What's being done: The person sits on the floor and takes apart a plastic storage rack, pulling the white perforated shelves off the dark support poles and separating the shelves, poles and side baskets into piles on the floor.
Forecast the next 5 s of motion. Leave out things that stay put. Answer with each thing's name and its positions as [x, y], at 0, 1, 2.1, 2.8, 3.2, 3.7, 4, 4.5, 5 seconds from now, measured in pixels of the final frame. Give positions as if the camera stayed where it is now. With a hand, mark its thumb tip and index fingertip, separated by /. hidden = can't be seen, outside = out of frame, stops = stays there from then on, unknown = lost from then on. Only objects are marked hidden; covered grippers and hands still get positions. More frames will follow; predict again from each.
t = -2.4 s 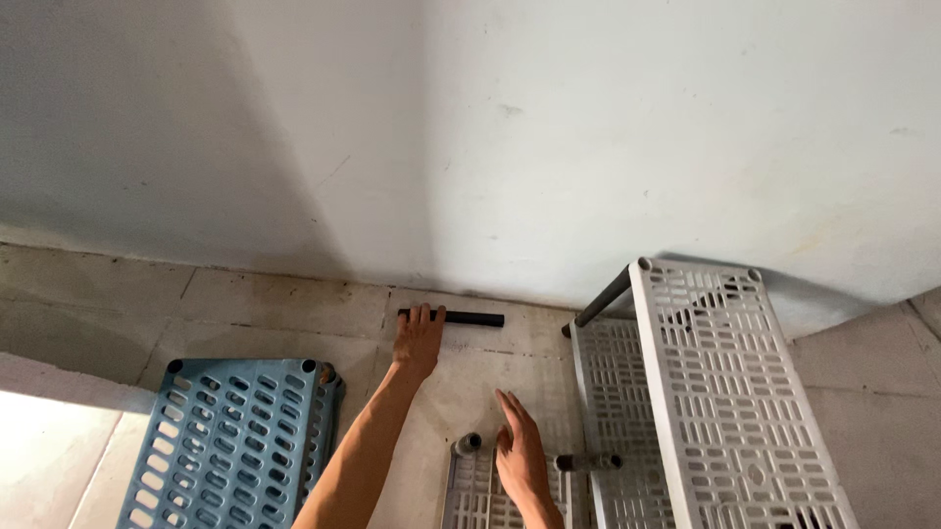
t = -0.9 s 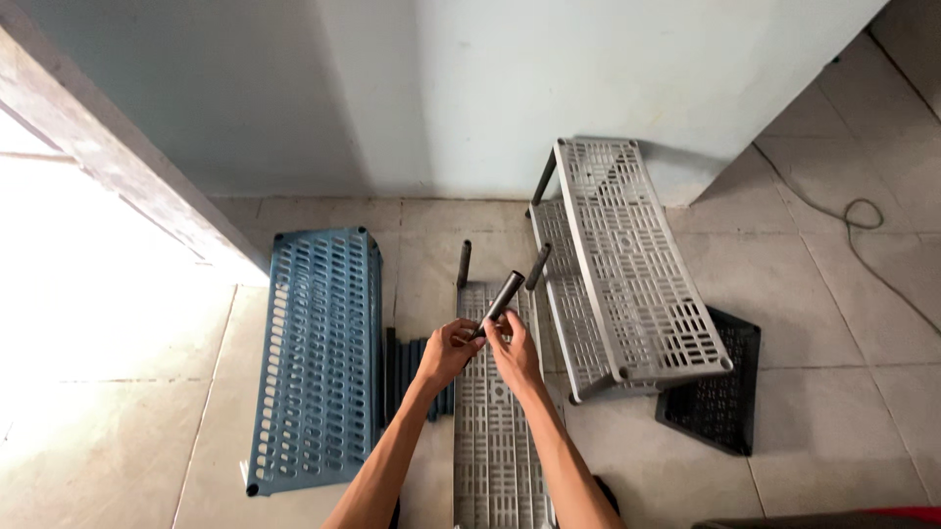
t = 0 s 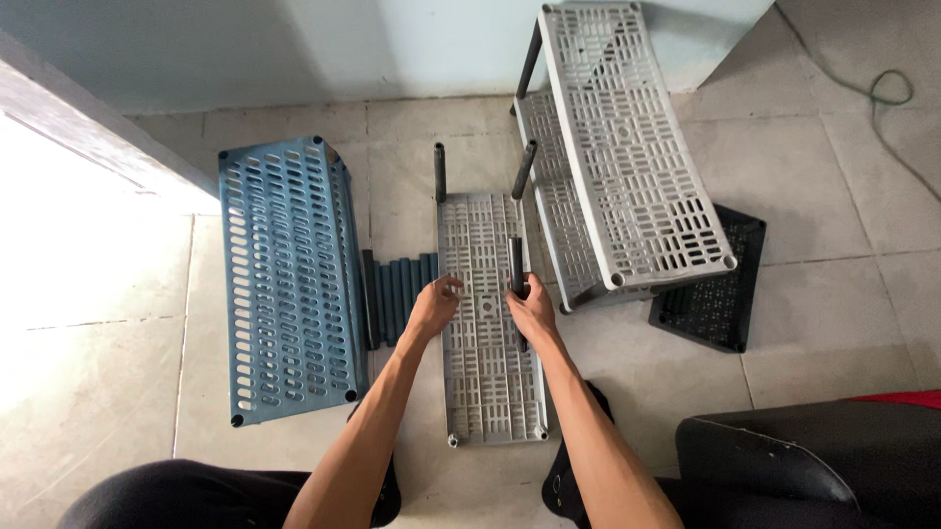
dark grey support pole: [518, 287] [527, 282] [528, 273] [526, 281] [527, 269] [486, 296] [475, 299] [453, 313] [442, 322]
white perforated shelf with upright poles: [488, 306] [485, 280] [478, 242] [474, 223] [468, 207] stops
left hand: [451, 298]/[457, 286] [452, 302]/[447, 279] [461, 298]/[449, 276] [459, 309]/[446, 289] [452, 298]/[446, 279] [423, 293]/[424, 280] [412, 301]/[414, 286] [397, 308]/[401, 292] [392, 320]/[395, 305]
right hand: [509, 290]/[513, 284] [517, 282]/[527, 287] [519, 280]/[534, 282] [518, 294]/[529, 298] [516, 278]/[526, 288] [497, 293]/[481, 281] [468, 297]/[466, 296] [437, 323]/[442, 320] [435, 330]/[433, 324]

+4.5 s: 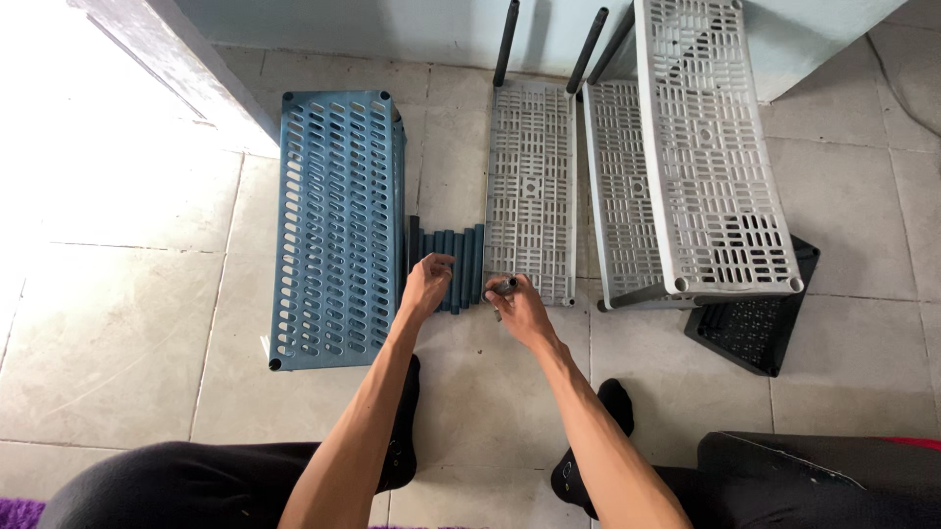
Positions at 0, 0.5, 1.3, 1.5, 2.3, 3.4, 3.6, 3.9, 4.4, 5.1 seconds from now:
dark grey support pole: [415, 256] [415, 256] [415, 256] [415, 256] [415, 256] [419, 251] [418, 246] [423, 242] [524, 218] [607, 280]
left hand: [445, 273]/[450, 259] [437, 284]/[441, 271] [452, 283]/[455, 270] [453, 282]/[458, 269] [434, 267]/[441, 256] [374, 249]/[382, 232] [378, 250]/[385, 233] [391, 244]/[397, 224] [491, 235]/[490, 207] [563, 276]/[571, 242]
right hand: [484, 294]/[488, 292] [481, 300]/[480, 294] [495, 302]/[495, 287] [507, 302]/[511, 280] [470, 317]/[467, 311] [414, 295]/[418, 276] [418, 285]/[421, 271] [431, 254]/[438, 247] [537, 216]/[537, 210] [601, 270]/[604, 277]

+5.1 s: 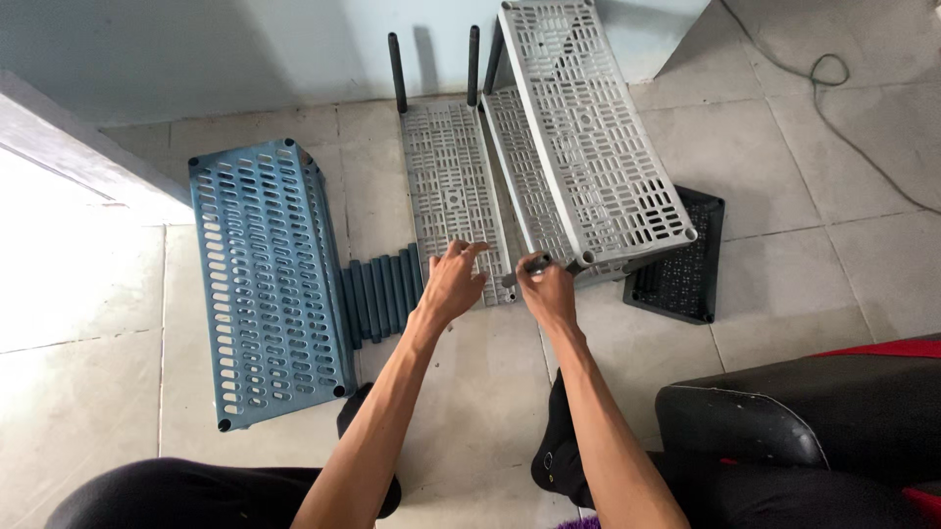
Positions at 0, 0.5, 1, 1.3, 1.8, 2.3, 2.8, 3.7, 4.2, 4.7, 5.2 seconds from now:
dark grey support pole: [526, 272] [528, 287] [524, 287] [523, 291] [524, 293] [530, 291] [526, 293] [529, 288] [529, 288] [526, 291] [517, 280]
left hand: [484, 277]/[485, 244] [490, 277]/[492, 251] [489, 284]/[493, 260] [490, 286]/[494, 264] [472, 294]/[479, 271] [473, 309]/[470, 287] [475, 309]/[472, 283] [445, 246]/[455, 228] [415, 294]/[421, 274] [431, 317]/[431, 291] [430, 317]/[429, 293]
right hand: [519, 265]/[524, 271] [518, 287]/[521, 282] [516, 290]/[518, 284] [516, 298]/[517, 287] [506, 310]/[524, 300] [510, 293]/[516, 295] [508, 299]/[525, 286] [542, 306]/[549, 284] [512, 316]/[533, 291] [516, 312]/[520, 283] [526, 279]/[517, 281]

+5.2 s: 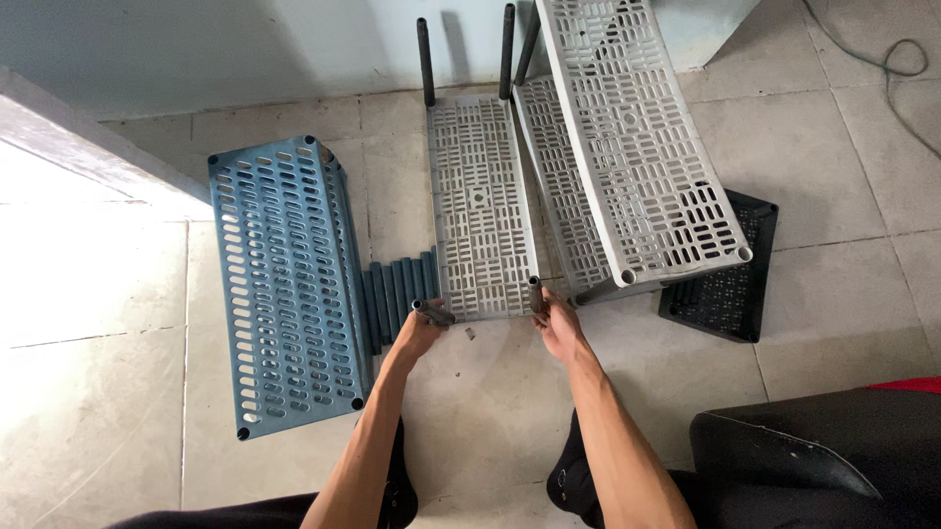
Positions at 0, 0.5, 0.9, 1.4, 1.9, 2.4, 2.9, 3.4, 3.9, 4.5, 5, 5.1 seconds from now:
dark grey support pole: [434, 313] [428, 329] [425, 333] [422, 349] [382, 375] [387, 388] [388, 397] stops
dark grey support pole: [537, 297] [536, 319] [544, 323] [548, 342] [497, 352] [495, 364] [501, 374] stops
white perforated shelf with upright poles: [481, 197] [484, 212] [489, 214] [466, 222] [419, 246] [420, 250] [432, 257] stops
white two-tier plastic rack: [616, 141] [616, 141] [616, 141] [616, 141] [616, 141] [616, 141] [616, 141] [616, 141] [616, 141] [606, 162] [648, 169] [654, 166]
left hand: [444, 329]/[443, 303] [404, 294]/[410, 279] [396, 274]/[406, 254] [393, 308]/[398, 294] [359, 285]/[369, 276] [403, 279]/[408, 260] [506, 265]/[512, 248] [533, 266]/[537, 255] [552, 270]/[543, 272] [580, 284]/[571, 282] [572, 249]/[560, 233] [572, 241]/[555, 221]
right hand: [546, 291]/[537, 293] [534, 312]/[527, 300] [549, 316]/[539, 295] [539, 315]/[531, 310] [491, 331]/[482, 322] [498, 331]/[488, 323] [578, 309]/[617, 302] [577, 290]/[581, 285] [566, 325]/[566, 338] [659, 260]/[694, 247] [653, 270]/[665, 261] [647, 271]/[664, 265]

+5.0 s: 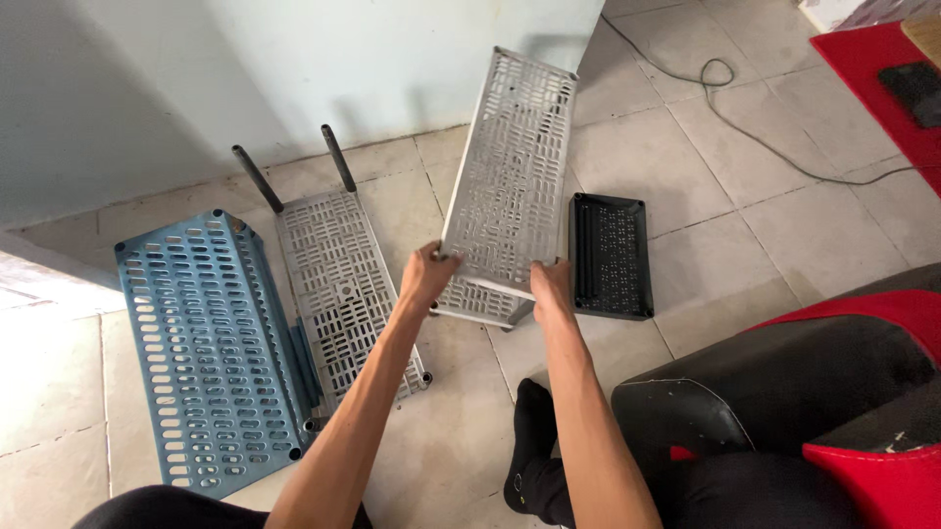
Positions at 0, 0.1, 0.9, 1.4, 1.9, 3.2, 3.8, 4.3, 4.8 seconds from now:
white two-tier plastic rack: [509, 184] [513, 181] [508, 183] [502, 179] [508, 185] [525, 180] [506, 189] [493, 189] [478, 180]
left hand: [458, 257]/[449, 248] [456, 250]/[442, 238] [448, 251]/[439, 250] [434, 252]/[422, 247] [432, 257]/[417, 255] [460, 235]/[441, 210] [437, 251]/[429, 229] [419, 254]/[412, 231] [391, 261]/[390, 233]
right hand: [533, 263]/[545, 255] [530, 265]/[546, 259] [524, 268]/[532, 254] [519, 273]/[547, 253] [519, 275]/[539, 258] [503, 289]/[514, 279] [537, 263]/[557, 244] [541, 219]/[565, 208] [491, 231]/[493, 191]

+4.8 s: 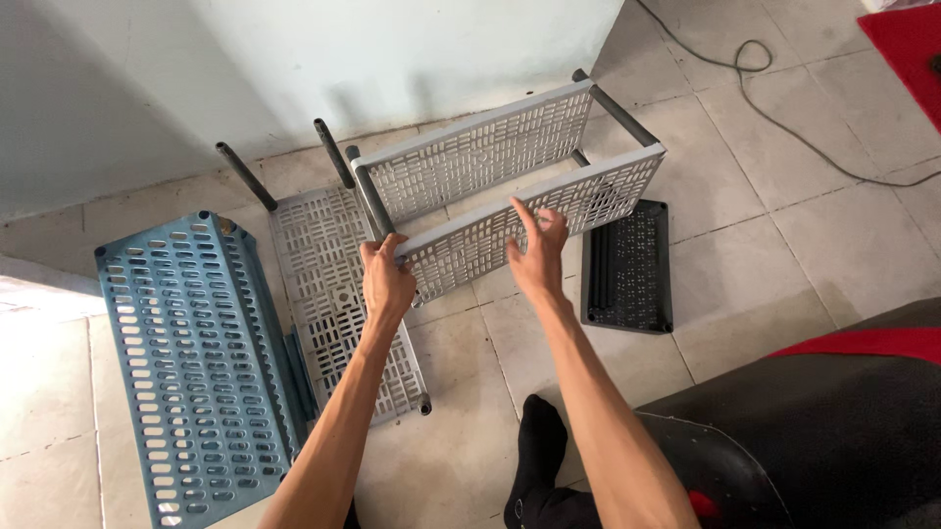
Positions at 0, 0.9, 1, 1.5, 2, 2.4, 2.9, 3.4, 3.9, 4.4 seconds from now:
white two-tier plastic rack: [500, 187] [496, 195] [496, 198] [509, 199] [507, 207] [508, 211] [509, 200] [492, 203] [485, 205] [506, 216]
left hand: [400, 269]/[401, 239] [389, 272]/[391, 245] [387, 267]/[387, 244] [364, 242]/[374, 223] [439, 251]/[458, 216] [522, 260]/[545, 236] [516, 246]/[541, 235] [520, 242]/[537, 233] [508, 252]/[534, 242] [516, 265]/[542, 249]
right hand: [510, 240]/[515, 198] [516, 225]/[513, 199] [513, 224]/[511, 203] [491, 239]/[495, 226] [505, 233]/[512, 216] [599, 270]/[614, 256] [585, 306]/[601, 301] [590, 307]/[595, 312] [599, 305]/[606, 304] [531, 315]/[539, 308]

